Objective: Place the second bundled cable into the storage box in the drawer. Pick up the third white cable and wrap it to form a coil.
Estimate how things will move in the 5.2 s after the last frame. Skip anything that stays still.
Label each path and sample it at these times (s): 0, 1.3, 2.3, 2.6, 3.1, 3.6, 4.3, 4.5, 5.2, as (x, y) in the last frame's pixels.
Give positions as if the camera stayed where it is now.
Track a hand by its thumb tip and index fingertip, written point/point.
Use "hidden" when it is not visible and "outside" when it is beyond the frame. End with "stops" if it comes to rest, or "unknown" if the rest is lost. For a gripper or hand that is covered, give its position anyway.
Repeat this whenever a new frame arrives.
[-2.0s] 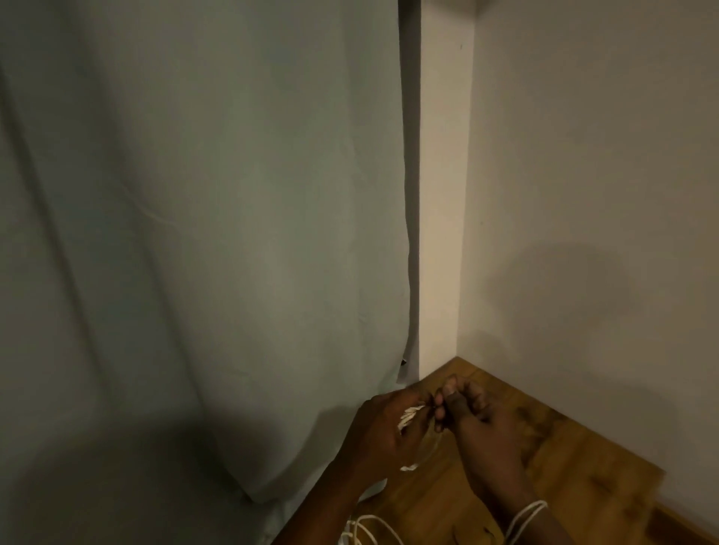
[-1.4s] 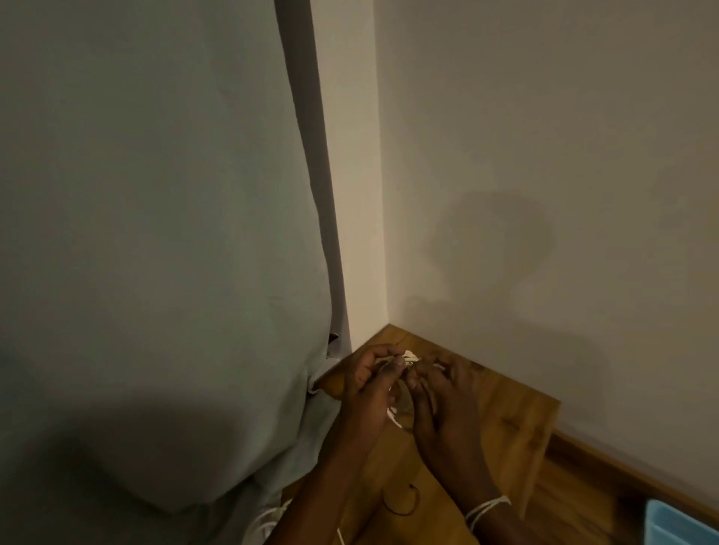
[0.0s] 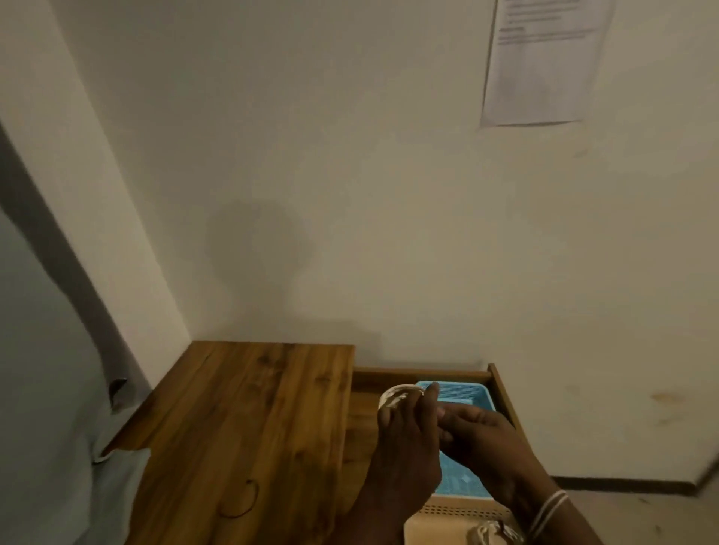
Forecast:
white braided cable coil: (398, 402) (483, 450) (476, 454) (465, 459) hidden hidden hidden hidden hidden
left hand: (448, 466)/(442, 400) (471, 451)/(479, 451) (457, 425)/(454, 428) (379, 386)/(371, 380) outside outside outside outside outside
right hand: (440, 411)/(425, 415) (482, 445)/(479, 441) (477, 459)/(481, 454) (417, 432)/(418, 421) outside outside outside outside outside

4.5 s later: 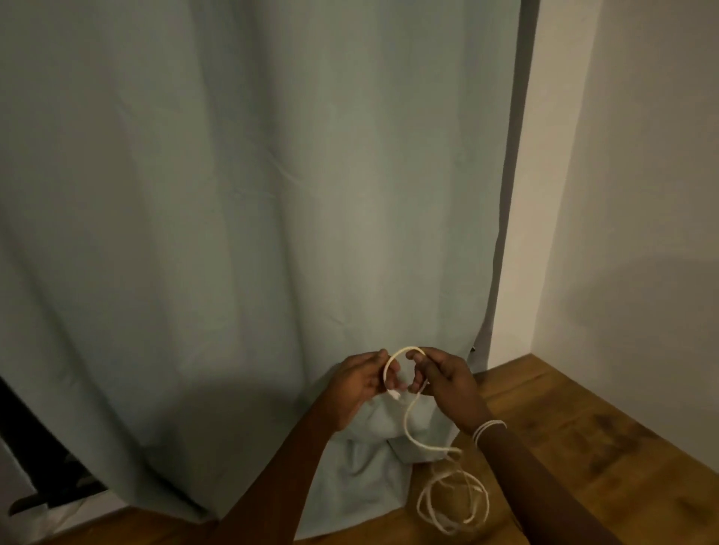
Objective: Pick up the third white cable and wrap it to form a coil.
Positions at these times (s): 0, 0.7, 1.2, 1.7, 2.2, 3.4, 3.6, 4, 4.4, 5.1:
white network cable: (427, 444) (451, 418) (434, 327) (437, 336) (389, 304) (421, 283) (404, 250) (369, 243) (417, 279) (444, 342)
left hand: (383, 352)/(399, 368) (418, 342)/(423, 335) (415, 274)/(432, 277) (420, 304)/(434, 318) (368, 245)/(380, 254) (418, 270)/(426, 300) (384, 222)/(393, 245) (383, 242)/(398, 259) (418, 267)/(420, 289) (451, 331)/(445, 352)
right hand: (417, 353)/(404, 358) (422, 348)/(433, 357) (419, 351)/(420, 377) (445, 280)/(444, 276) (383, 349)/(380, 354) (440, 265)/(446, 267) (438, 270)/(441, 289) (410, 327)/(401, 327) (417, 319)/(420, 308) (477, 276)/(465, 271)

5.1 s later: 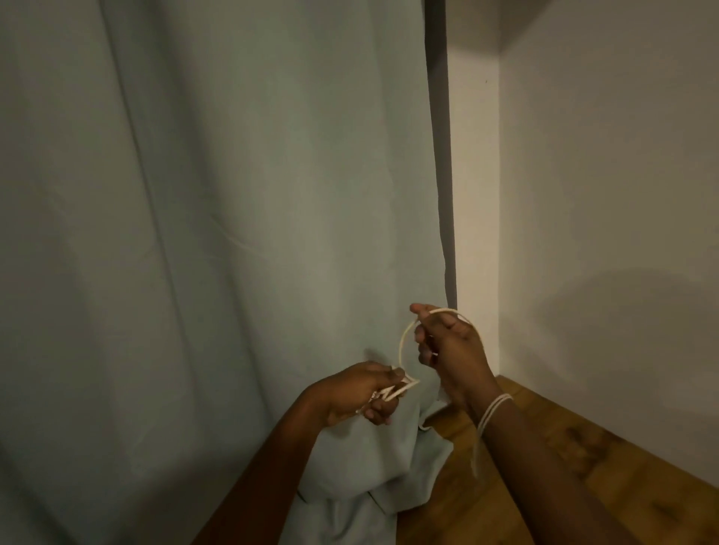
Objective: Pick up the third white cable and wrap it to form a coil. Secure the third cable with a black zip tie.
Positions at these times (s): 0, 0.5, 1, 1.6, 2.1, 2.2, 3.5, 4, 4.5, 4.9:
white network cable: (397, 384) (377, 350) (344, 342) (381, 372) (393, 360) (407, 350) (453, 401) (446, 389) (449, 376) (441, 376)
black zip tie: hidden hidden hidden hidden hidden hidden outside (445, 394) (440, 364) (422, 358)
left hand: (405, 371)/(401, 393) (364, 322)/(368, 341) (333, 308)/(357, 322) (379, 350)/(392, 385) (388, 328)/(407, 355) (399, 325)/(418, 363) (434, 375)/(447, 396) (426, 365)/(438, 390) (436, 365)/(442, 384) (422, 365)/(422, 373)
right hand: (421, 314)/(410, 310) (379, 379)/(389, 358) (372, 398)/(363, 403) (397, 343)/(408, 350) (416, 331)/(390, 334) (425, 328)/(403, 340) outside (452, 406)/(450, 412) (446, 390)/(434, 385) (432, 384)/(421, 381)

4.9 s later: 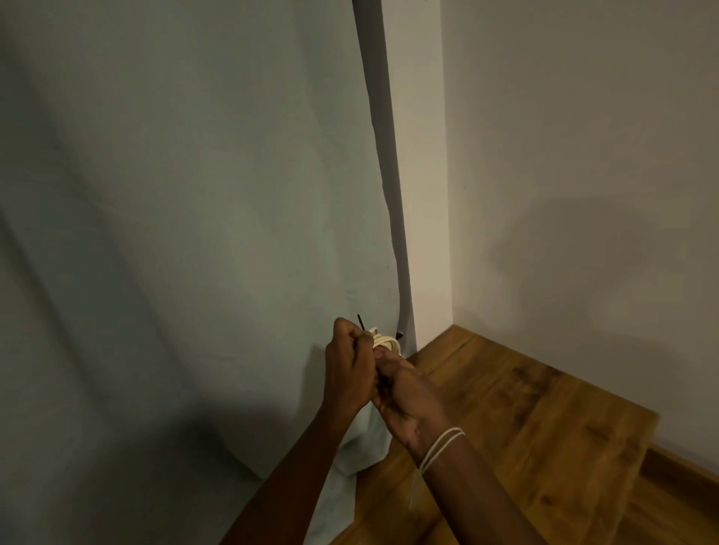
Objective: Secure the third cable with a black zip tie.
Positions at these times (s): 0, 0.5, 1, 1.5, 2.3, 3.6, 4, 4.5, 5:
white network cable: (384, 343) (366, 329) (373, 341) (366, 345) (372, 347) (374, 356) (371, 354) (386, 363) (382, 351)
black zip tie: (363, 325) (343, 310) (372, 319) (379, 325) (383, 324) (382, 326) (382, 317) (390, 322) (388, 333)
left hand: (364, 332)/(364, 342) (345, 311)/(346, 317) (369, 321)/(365, 328) (376, 324)/(367, 340) (374, 325)/(373, 336) (376, 325)/(375, 332) (376, 320)/(375, 326) (384, 334)/(386, 330) (384, 342)/(382, 346)
right hand: (375, 353)/(364, 350) (378, 343)/(372, 329) (382, 314)/(380, 310) (389, 319)/(384, 317) (389, 316)/(382, 312) (387, 320)/(381, 318) (394, 303)/(384, 310) (410, 276)/(396, 304) (414, 289)/(398, 308)

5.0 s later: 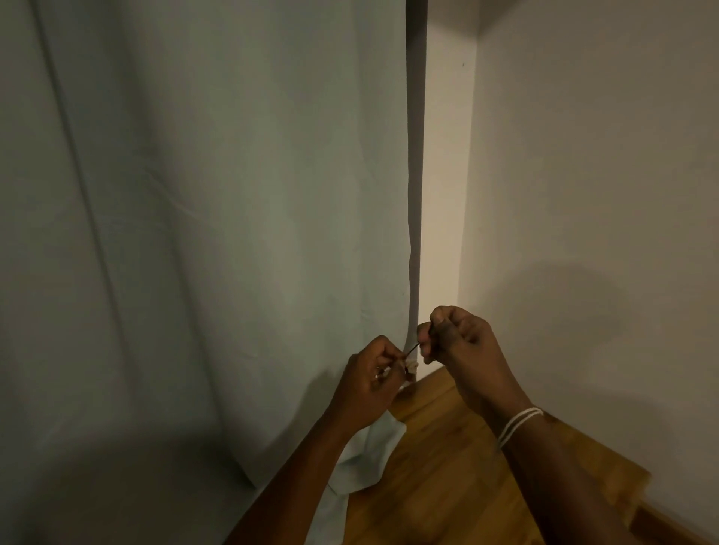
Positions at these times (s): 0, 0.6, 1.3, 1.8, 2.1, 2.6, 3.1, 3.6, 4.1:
white network cable: (401, 369) (384, 367) (403, 390) (398, 391) (394, 391) (395, 395) (401, 393) (404, 394) (407, 391)
black zip tie: (411, 351) (391, 353) (402, 360) (395, 364) (394, 364) (398, 364) (408, 363) (417, 369) (421, 369)
left hand: (404, 360)/(401, 364) (388, 346)/(382, 336) (415, 368)/(411, 352) (409, 369)/(398, 360) (407, 368)/(395, 358) (403, 370)/(395, 357) (407, 367)/(403, 355) (415, 378)/(411, 360) (421, 378)/(414, 360)
right hand: (439, 314)/(423, 329) (405, 356)/(391, 362) (418, 360)/(400, 361) (408, 352)/(397, 349) (400, 357)/(386, 356) (411, 360)/(403, 354) (420, 357)/(410, 352) (420, 373)/(417, 368) (427, 364)/(420, 364)

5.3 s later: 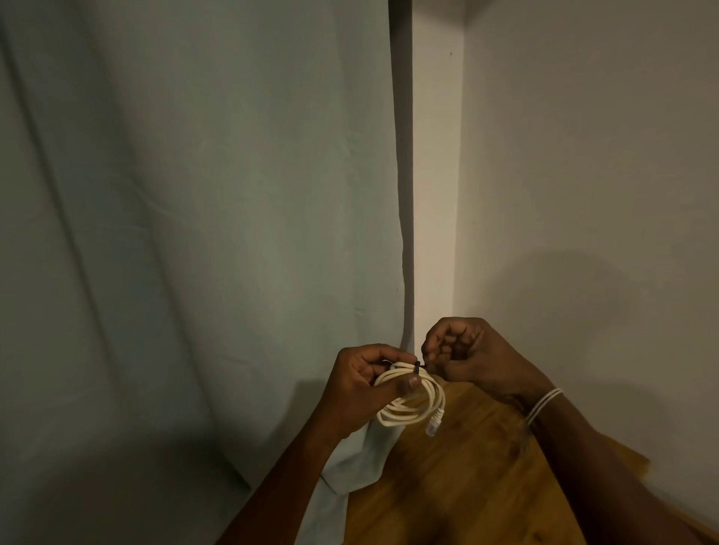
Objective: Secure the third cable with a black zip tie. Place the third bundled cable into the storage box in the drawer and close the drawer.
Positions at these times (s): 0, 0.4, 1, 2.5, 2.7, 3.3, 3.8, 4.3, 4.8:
white network cable: (409, 394) (414, 393) (411, 395) (505, 408) (538, 407) outside outside outside outside
black zip tie: (417, 367) (422, 365) (424, 367) (504, 372) (539, 370) outside outside outside outside
left hand: (414, 376)/(413, 355) (419, 373)/(417, 354) (421, 376)/(419, 358) (503, 379)/(497, 370) (537, 375)/(532, 369) outside outside outside outside
right hand: (429, 363)/(423, 350) (435, 364)/(428, 350) (427, 368)/(423, 353) (520, 379)/(506, 370) (556, 381)/(540, 368) outside outside outside outside

